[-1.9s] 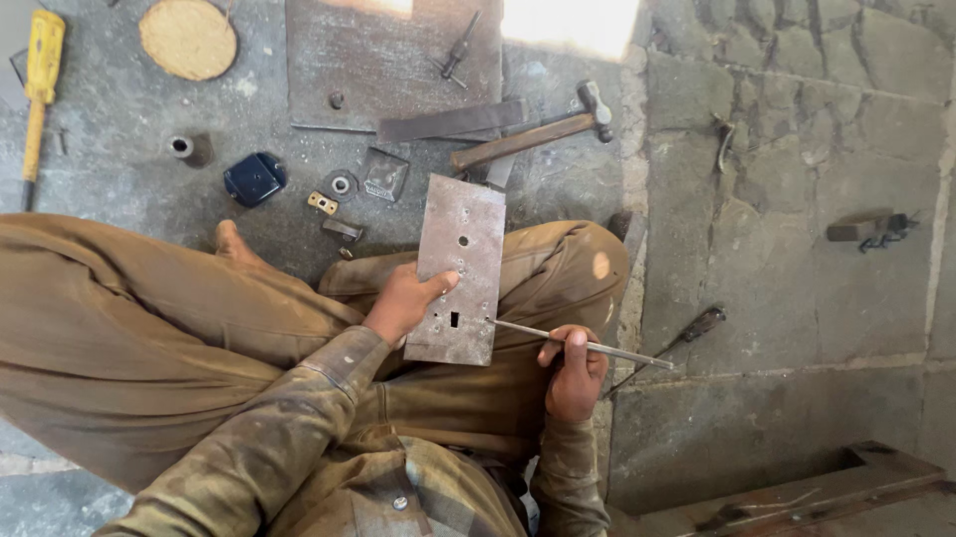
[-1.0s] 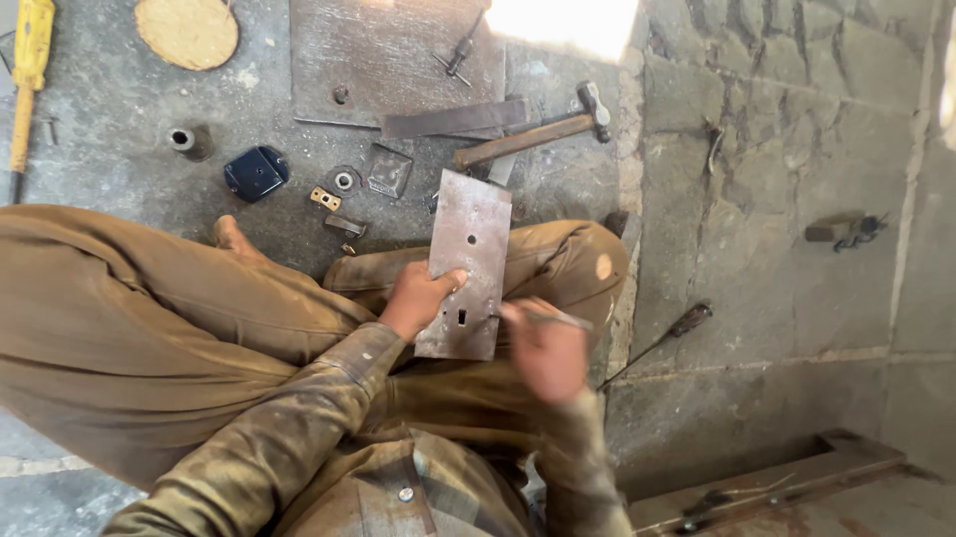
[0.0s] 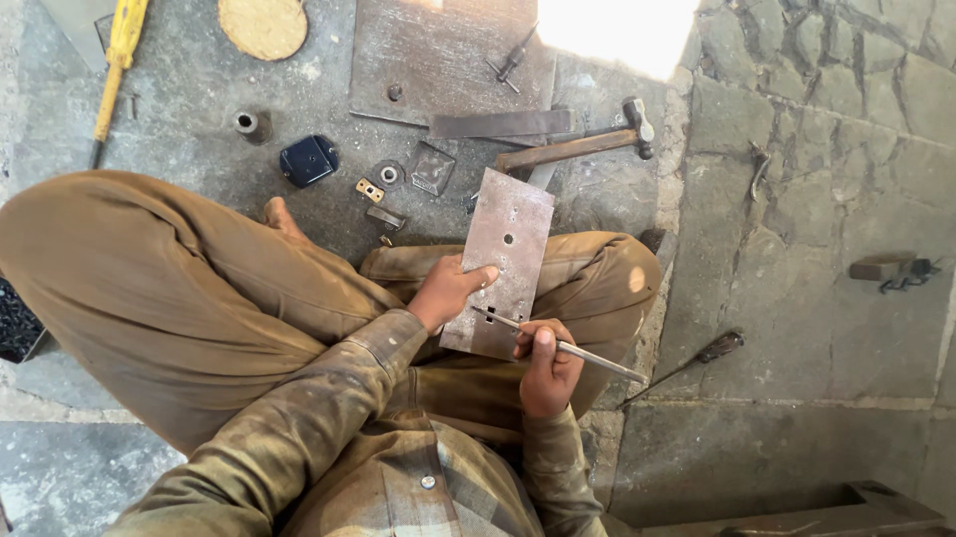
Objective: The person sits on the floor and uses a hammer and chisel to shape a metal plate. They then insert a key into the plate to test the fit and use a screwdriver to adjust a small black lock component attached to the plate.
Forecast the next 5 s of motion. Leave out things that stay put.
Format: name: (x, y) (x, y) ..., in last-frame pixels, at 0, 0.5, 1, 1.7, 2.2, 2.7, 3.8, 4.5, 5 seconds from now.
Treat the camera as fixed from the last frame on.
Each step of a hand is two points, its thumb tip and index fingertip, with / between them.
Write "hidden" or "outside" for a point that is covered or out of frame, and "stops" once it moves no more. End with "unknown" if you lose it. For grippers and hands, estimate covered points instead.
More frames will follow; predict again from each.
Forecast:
rectangular metal plate with holes: (499, 264) (498, 265) (491, 261) (501, 260) (466, 237) outside outside stops
long thin metal file: (559, 345) (548, 353) (553, 301) (500, 379) (609, 272) (433, 213) hidden (411, 191) (411, 191)
ball-peen hammer with worn wooden handle: (580, 146) (580, 146) (580, 146) (580, 146) (580, 146) (580, 146) (602, 163) (514, 166) (540, 26)
short pointed steel punch: hidden hidden hidden hidden hidden hidden (472, 188) (419, 32) (426, 48)
left hand: (494, 272)/(499, 272) (496, 273)/(498, 272) (489, 272)/(495, 269) (493, 276)/(495, 272) (460, 239)/(441, 224) outside (468, 191)/(466, 186) (423, 50)/(416, 34) (427, 61)/(425, 45)
right hand: (545, 328)/(524, 330) (528, 333)/(515, 336) (536, 291)/(513, 300) (486, 357)/(480, 355) (556, 266)/(538, 275) (441, 211)/(429, 228) (563, 160)/(581, 151) (506, 228)/(521, 194) (520, 160)/(581, 94)

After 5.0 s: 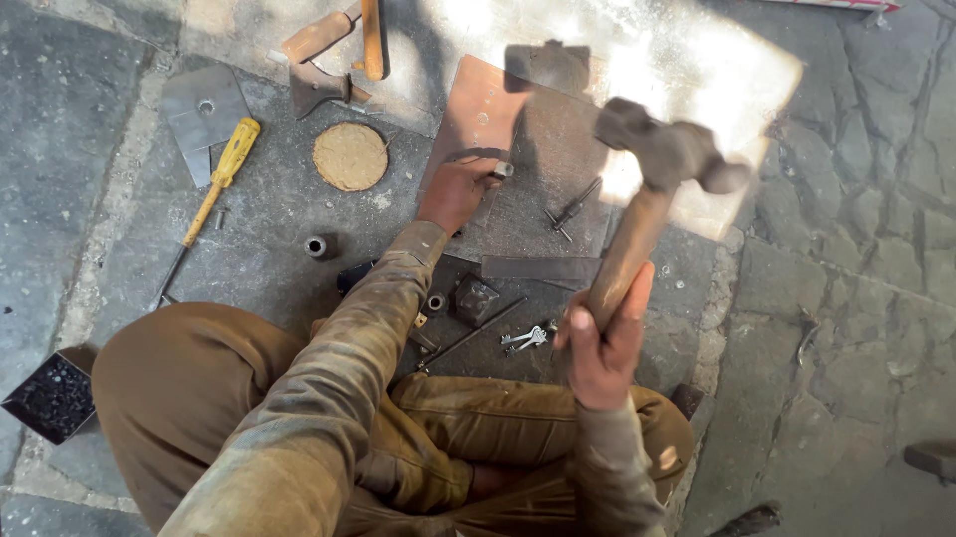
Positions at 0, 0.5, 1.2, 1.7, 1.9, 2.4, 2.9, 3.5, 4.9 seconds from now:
rectangular metal plate with holes: (472, 134) (472, 134) (472, 134) (472, 134) (499, 125) (485, 127) (480, 118) (514, 141) (477, 90)
ball-peen hammer with worn wooden handle: (632, 243) (579, 240) (502, 206) (551, 275) (552, 272) (551, 233) (526, 208) (612, 187) (575, 259)
short pointed steel punch: (499, 172) (450, 126) (458, 151) hidden hidden hidden hidden (377, 235) (377, 235)
left hand: (498, 182)/(499, 167) (459, 142)/(455, 129) (459, 159)/(457, 140) (430, 158)/(421, 156) (475, 170)/(445, 151) (464, 159)/(436, 137) (465, 159)/(438, 138) (488, 172)/(467, 144) (472, 151)/(486, 135)
right hand: (579, 312)/(649, 263) (555, 288)/(601, 236) (495, 259)/(531, 204) (537, 312)/(573, 264) (537, 315)/(572, 268) (544, 287)/(587, 234) (529, 262)/(554, 217) (571, 259)/(648, 218) (553, 296)/(599, 256)

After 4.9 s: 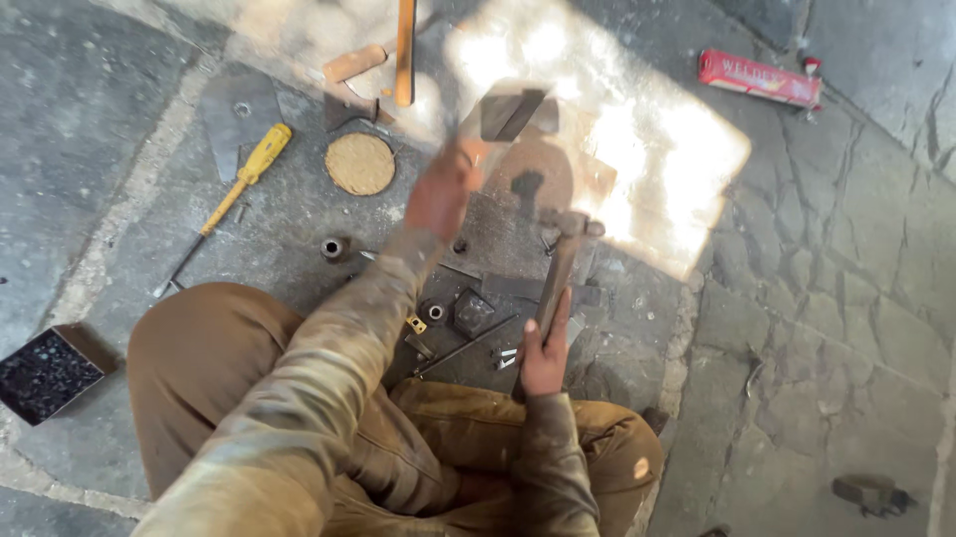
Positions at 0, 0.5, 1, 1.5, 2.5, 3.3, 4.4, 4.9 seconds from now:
rectangular metal plate with holes: (490, 130) (480, 152) (489, 156) (505, 149) (495, 162) (526, 448) (519, 473) (490, 477)
ball-peen hammer with worn wooden handle: (556, 283) (526, 263) (523, 236) (485, 210) (638, 295) stops
T-handle tap wrench: (565, 237) (565, 237) (565, 237) (565, 237) (566, 243) (588, 499) outside (576, 535)
left hand: (464, 186)/(478, 173) (455, 199)/(432, 169) (466, 207)/(444, 175) (473, 213)/(446, 175) (452, 194)/(428, 177) (525, 382)/(504, 374) (532, 393)/(522, 382) (517, 401)/(524, 388)
right hand: (530, 322)/(572, 288) (511, 314)/(545, 270) (514, 287)/(546, 249) (488, 262)/(505, 215) (543, 260)/(555, 238) (540, 472)/(548, 429) (548, 488)/(548, 435) (537, 486)/(544, 435)

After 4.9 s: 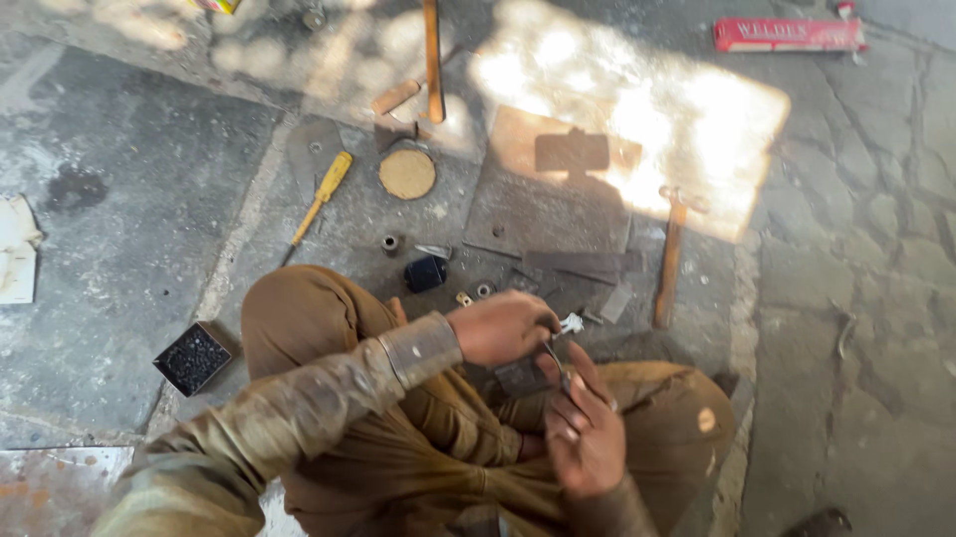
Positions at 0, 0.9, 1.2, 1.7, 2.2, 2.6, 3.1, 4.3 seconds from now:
T-handle tap wrench: (565, 379) (559, 385) (543, 362) (547, 371) (556, 394) (558, 386) (545, 377) (547, 370)
right hand: (561, 391)/(565, 354) (560, 391)/(550, 356) (534, 387)/(526, 354) (537, 411)/(520, 383) (561, 399)/(544, 369) (557, 389)/(548, 359) (532, 410)/(522, 382) (534, 421)/(518, 400)

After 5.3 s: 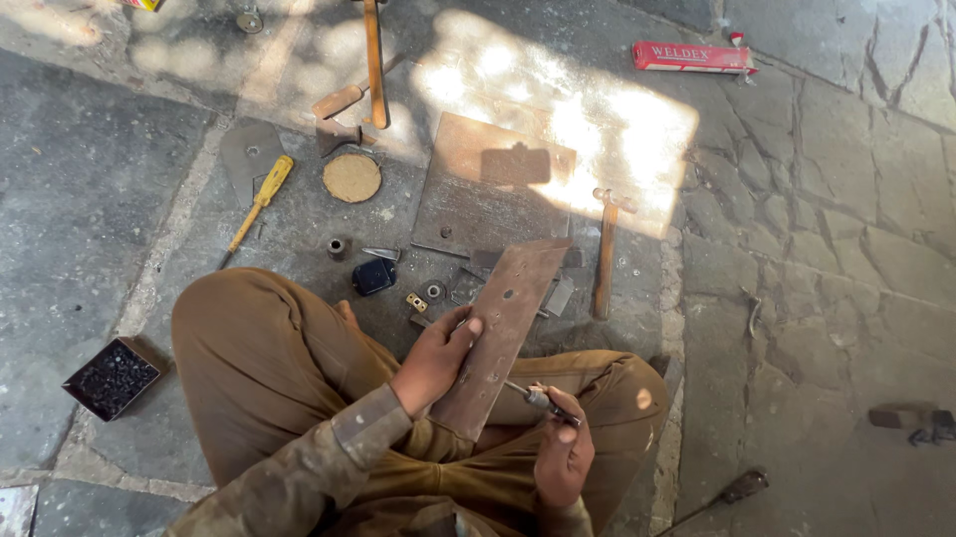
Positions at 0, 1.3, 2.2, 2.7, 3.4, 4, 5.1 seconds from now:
rectangular metal plate with holes: (500, 336) (538, 285) (556, 330) (556, 298) (572, 362) (554, 317) (550, 304)
T-handle tap wrench: (541, 400) (556, 358) (529, 409) (548, 385) (516, 440) (532, 410) (534, 398)
left hand: (476, 322)/(474, 309) (524, 273)/(525, 259) (537, 309)/(541, 274) (526, 291)/(529, 266) (546, 335)/(563, 301) (528, 308)/(539, 280) (526, 297)/(536, 272)
right hand: (571, 421)/(557, 388) (571, 393)/(567, 351) (561, 378)/(531, 373) (571, 398)/(540, 387) (560, 410)/(525, 438) (543, 406)/(515, 392) (540, 420)/(550, 389)

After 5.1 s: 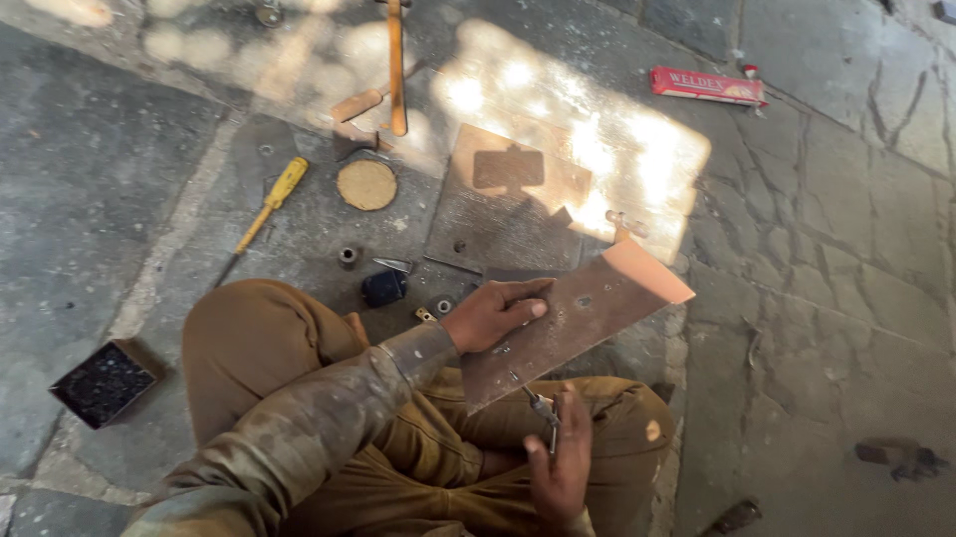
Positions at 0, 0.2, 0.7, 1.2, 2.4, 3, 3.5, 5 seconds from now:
rectangular metal plate with holes: (572, 321) (572, 328) (572, 324) (571, 326) (457, 481) stops
T-handle tap wrench: (545, 410) (539, 414) (543, 411) (542, 415) hidden (469, 383) (461, 375) (461, 377)
left hand: (543, 309)/(551, 282) (544, 312)/(553, 287) (543, 307)/(552, 285) (543, 310)/(553, 290) (446, 347)/(455, 347) (476, 409)/(456, 382) (472, 392)/(474, 370) (476, 396)/(459, 376)
right hand: (552, 435)/(560, 400) (581, 423)/(528, 426) (570, 416)/(545, 402) (580, 423)/(541, 429) (505, 442)/(482, 438) (464, 412)/(457, 396) (454, 405)/(449, 377) (467, 388)/(466, 369)

